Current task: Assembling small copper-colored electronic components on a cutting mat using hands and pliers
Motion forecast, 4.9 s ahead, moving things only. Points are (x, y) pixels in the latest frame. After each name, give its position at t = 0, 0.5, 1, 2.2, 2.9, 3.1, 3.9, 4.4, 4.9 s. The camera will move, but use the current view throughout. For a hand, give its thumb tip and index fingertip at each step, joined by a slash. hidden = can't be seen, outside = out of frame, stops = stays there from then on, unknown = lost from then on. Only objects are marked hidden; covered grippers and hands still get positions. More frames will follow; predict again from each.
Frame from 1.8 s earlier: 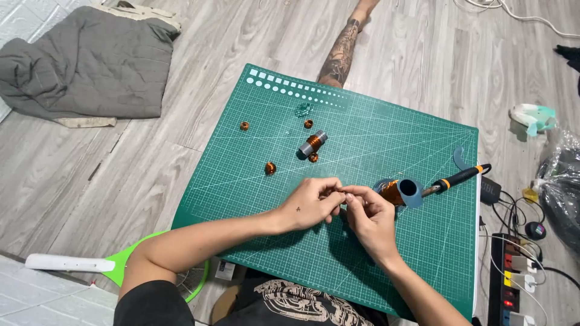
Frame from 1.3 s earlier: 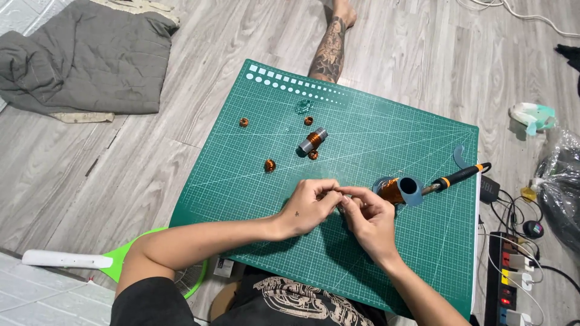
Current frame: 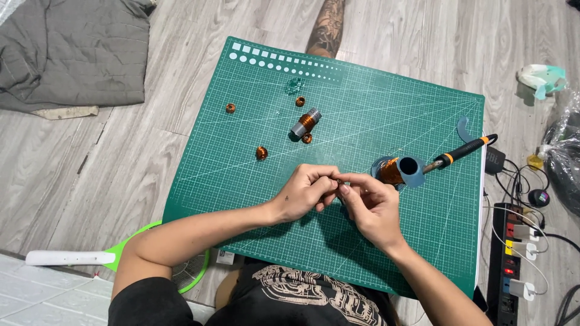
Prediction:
copper wire coil assembly: (338, 184) (338, 184) (337, 184) (328, 178) (335, 179) stops
left hand: (333, 182)/(337, 196) (333, 180)/(338, 195) (331, 183)/(339, 198) (338, 183)/(338, 183) (331, 178)/(333, 189) (333, 177)/(333, 188) (334, 183)/(336, 200) (338, 177)/(344, 184) (337, 172)/(340, 189)

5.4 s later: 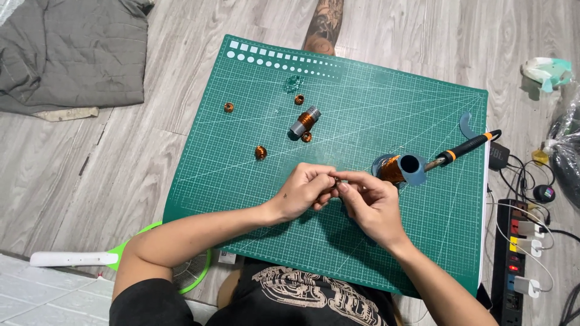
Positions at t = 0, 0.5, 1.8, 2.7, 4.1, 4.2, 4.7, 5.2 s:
copper wire coil assembly: (334, 184) (334, 186) (334, 184) (332, 183) (330, 177) (333, 176) (320, 194) (320, 194)
left hand: (331, 180)/(338, 193) (332, 183)/(336, 199) (329, 179)/(338, 190) (332, 186)/(334, 187) (340, 186)/(336, 174) (336, 176)/(339, 176) (335, 170)/(335, 180) (333, 175)/(333, 183)
right hand: (341, 184)/(331, 172) (341, 185)/(328, 178) (342, 183)/(332, 175) (342, 182)/(331, 178) (347, 173)/(339, 166) (346, 173)/(341, 165) (341, 178)/(336, 174) (342, 181)/(334, 175)

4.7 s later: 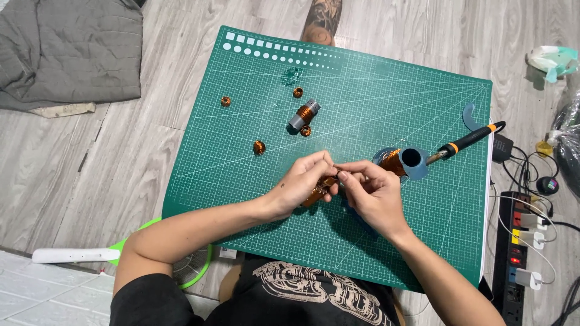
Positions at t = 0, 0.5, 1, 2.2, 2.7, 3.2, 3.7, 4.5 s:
copper wire coil assembly: (320, 189) (320, 190) (320, 192) (318, 192) (329, 184) (330, 180) (324, 184) (331, 182)
left hand: (335, 166)/(335, 175) (333, 171)/(332, 178) (333, 174)/(335, 185) (331, 168)/(335, 177) (341, 159)/(347, 168) (336, 164)/(340, 176) (333, 169)/(337, 182) (332, 171)/(345, 178)
right hand: (341, 174)/(336, 169) (341, 176)/(333, 171) (341, 179)/(332, 173) (345, 172)/(334, 165) (358, 162)/(349, 154) (350, 169)/(339, 160) stops

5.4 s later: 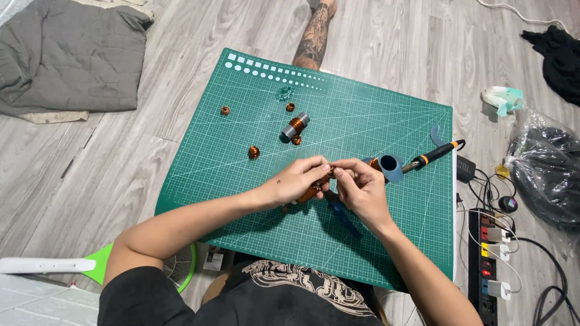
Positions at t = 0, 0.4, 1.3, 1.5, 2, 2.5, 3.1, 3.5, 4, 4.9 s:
copper wire coil assembly: (314, 187) (317, 183) (316, 185) (317, 184) (319, 187) (321, 183) (316, 185) (317, 184) (317, 183) (309, 171)
left hand: (326, 165)/(330, 177) (326, 167)/(327, 182) (321, 173)/(323, 188) (320, 176)/(323, 191) (323, 180)/(323, 196) (324, 180)/(321, 188) (324, 168)/(324, 176) (323, 171)/(322, 182) (322, 170)/(323, 178) (324, 167)/(326, 173)
right hand: (339, 170)/(331, 164) (336, 173)/(328, 167) (334, 177)/(324, 169) (332, 180)/(322, 169) (332, 179)/(323, 174) (330, 181)/(320, 173) (331, 173)/(323, 167) (331, 177)/(324, 170) (339, 176)/(326, 170) (348, 175)/(331, 169)

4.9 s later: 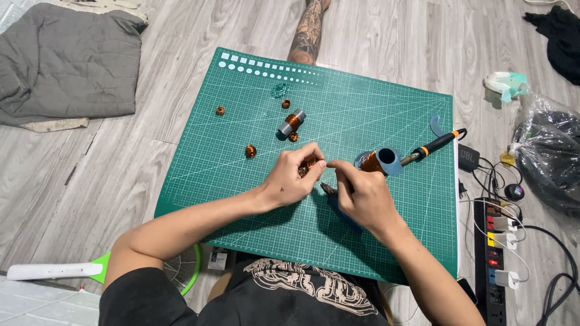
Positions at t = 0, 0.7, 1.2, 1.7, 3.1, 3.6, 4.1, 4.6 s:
copper wire coil assembly: (306, 168) (304, 182) (306, 184) (308, 181) (311, 181) (316, 178) (320, 170) (319, 167)
left hand: (322, 163)/(323, 169) (322, 162)/(323, 164) (331, 181)/(330, 168) (328, 163)/(335, 168) (332, 172)/(329, 153) (330, 156)/(332, 155) stops
right hand: (346, 171)/(329, 166) (342, 168)/(328, 167) (343, 168)/(330, 159) (345, 167)/(330, 160) (342, 167)/(335, 160) (346, 165)/(339, 158) (342, 163)/(335, 155) (340, 164)/(335, 160)

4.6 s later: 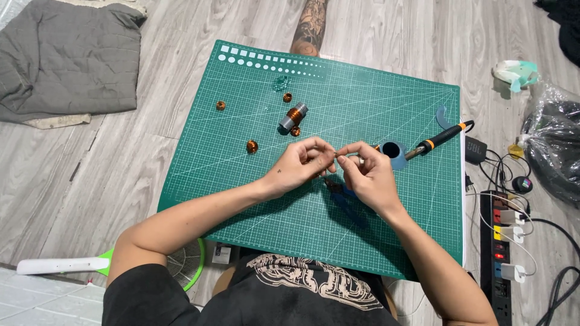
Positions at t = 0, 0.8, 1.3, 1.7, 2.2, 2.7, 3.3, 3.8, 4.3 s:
left hand: (331, 154)/(334, 152) (334, 165)/(332, 148) (333, 165)/(330, 152) (333, 164)/(331, 154) (334, 164)/(334, 151) (328, 159)/(332, 156) (328, 165)/(332, 161) stops
right hand: (341, 158)/(336, 154) (342, 157)/(336, 152) (343, 162)/(336, 159) (345, 161)/(337, 158) (342, 158)/(334, 158) (348, 160)/(334, 162) (350, 168)/(331, 165) stops

